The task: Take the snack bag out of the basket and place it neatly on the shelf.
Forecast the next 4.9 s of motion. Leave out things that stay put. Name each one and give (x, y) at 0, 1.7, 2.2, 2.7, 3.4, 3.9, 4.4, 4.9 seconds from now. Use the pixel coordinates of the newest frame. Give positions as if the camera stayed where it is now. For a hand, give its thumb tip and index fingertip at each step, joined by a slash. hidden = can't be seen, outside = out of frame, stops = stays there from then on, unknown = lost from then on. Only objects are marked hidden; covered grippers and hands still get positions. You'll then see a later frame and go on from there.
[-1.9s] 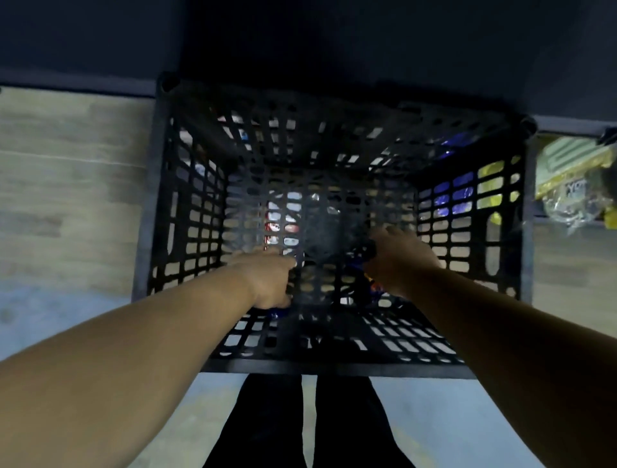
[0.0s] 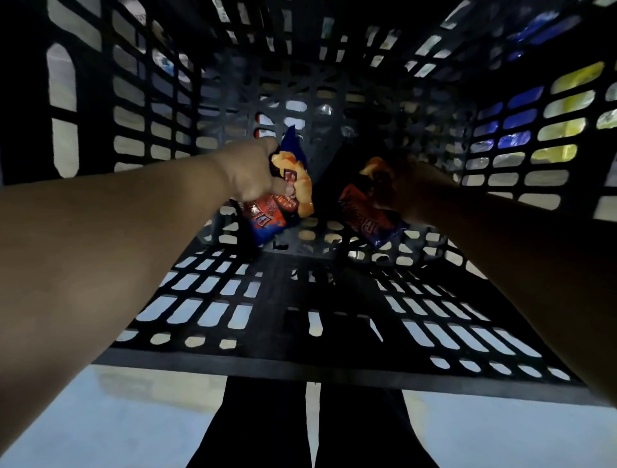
blue snack bag: (280, 190) (287, 191) (294, 200) (306, 184) hidden hidden hidden hidden
blue snack bag: (371, 203) hidden hidden (398, 192) hidden hidden hidden hidden
left hand: (296, 189)/(279, 162) (288, 191)/(298, 135) (304, 204)/(293, 154) (317, 186)/(301, 141) unknown

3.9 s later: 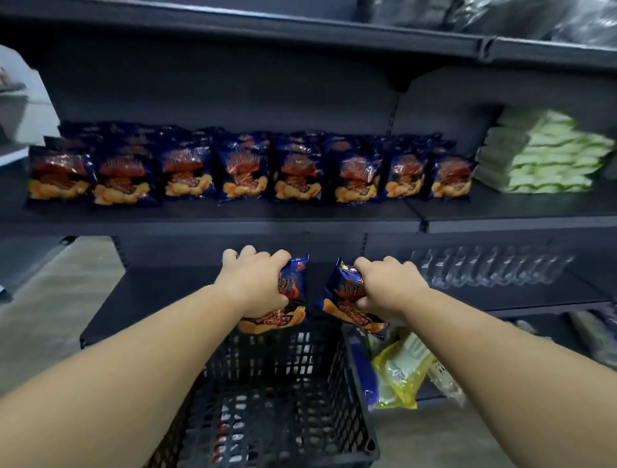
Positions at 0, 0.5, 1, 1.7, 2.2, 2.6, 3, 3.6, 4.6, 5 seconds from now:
blue snack bag: (282, 297) (389, 251) (418, 221) (396, 195) (388, 199) (390, 198) (394, 196) (392, 201) (400, 196) (390, 186)
blue snack bag: (349, 297) (450, 254) (482, 240) (440, 203) (422, 201) (426, 201) (430, 199) (427, 199) (430, 196) (430, 192)
left hand: (291, 288)/(289, 255) (426, 240)/(416, 201) (462, 207)/(453, 170) (427, 182)/(421, 152) (423, 186)/(419, 153) (425, 185)/(421, 150) (432, 181)/(424, 148) (436, 170)/(421, 152) (443, 168)/(429, 168) (465, 183)/(449, 187)
right hand: (355, 293)/(362, 272) (490, 247)/(497, 226) (528, 226)/(535, 207) (462, 187)/(456, 165) (449, 187)/(440, 158) (450, 186)/(440, 155) (453, 183)/(446, 152) (449, 186)/(442, 156) (456, 163)/(453, 156) (480, 182)/(478, 177)

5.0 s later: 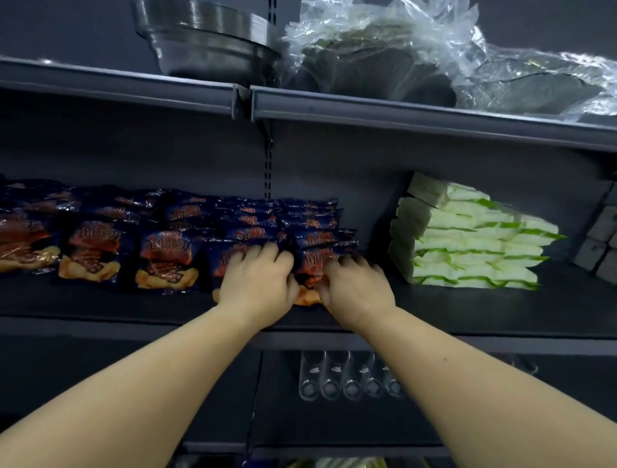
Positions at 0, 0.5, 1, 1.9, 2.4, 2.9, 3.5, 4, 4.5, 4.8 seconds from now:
left hand: (287, 280)/(273, 282) (269, 285)/(258, 274) (277, 279)/(264, 235) (282, 262)/(272, 231) (280, 264)/(272, 237) (279, 262)/(270, 237) (278, 262)/(270, 238) (247, 258)/(234, 246) (123, 273)/(109, 265) (62, 277)/(45, 271)
right hand: (320, 279)/(329, 267) (299, 282)/(310, 266) (288, 276)/(304, 238) (293, 262)/(308, 231) (292, 259)/(306, 228) (292, 259)/(306, 228) (292, 257)/(306, 228) (294, 251)/(303, 237) (203, 259)/(218, 257) (125, 263)/(150, 261)

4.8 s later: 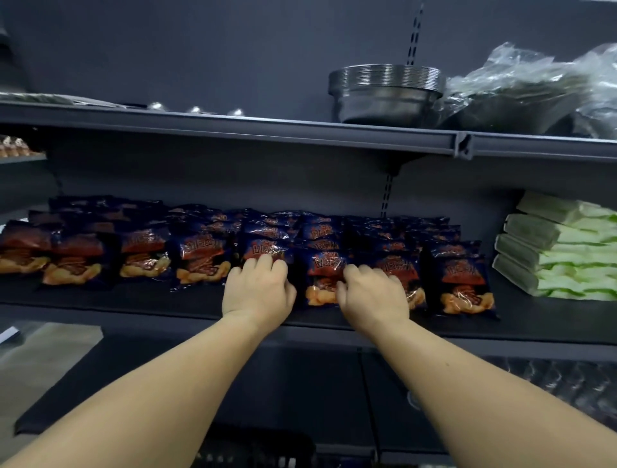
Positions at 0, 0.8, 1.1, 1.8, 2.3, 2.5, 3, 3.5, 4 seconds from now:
left hand: (284, 290)/(274, 285) (275, 280)/(263, 270) (279, 265)/(274, 251) (288, 276)/(281, 252) (287, 274)/(280, 253) (287, 274)/(281, 253) (288, 272)/(282, 252) (268, 268)/(267, 249) (241, 263)/(236, 264)
right hand: (340, 277)/(348, 276) (310, 266)/(318, 254) (302, 266)/(312, 252) (299, 266)/(312, 244) (296, 266)/(309, 243) (297, 266)/(309, 243) (296, 266)/(308, 243) (286, 267)/(296, 251) (279, 271)/(288, 270)

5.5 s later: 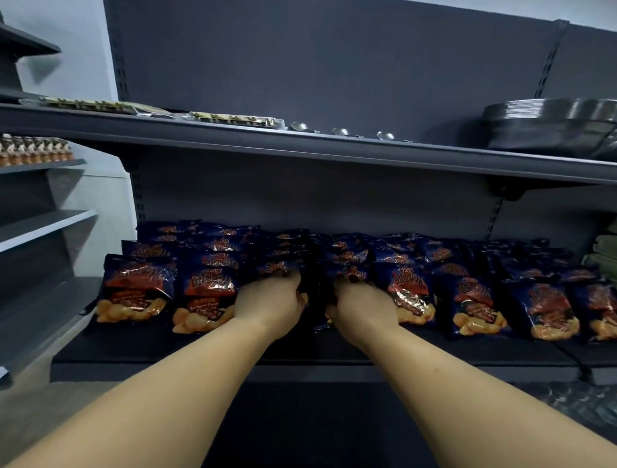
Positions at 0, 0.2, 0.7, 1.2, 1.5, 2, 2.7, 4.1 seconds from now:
left hand: (305, 286)/(297, 274) (309, 286)/(298, 268) (307, 291)/(297, 267) (306, 289)/(299, 256) (308, 286)/(300, 255) (306, 289)/(296, 262) (314, 276)/(302, 257) (73, 277)/(69, 288)
right hand: (327, 295)/(331, 283) (326, 287)/(336, 260) (322, 288)/(338, 256) (316, 286)/(333, 256) (319, 286)/(332, 255) (317, 283)/(330, 254) (330, 276)/(343, 246) (129, 280)/(154, 287)

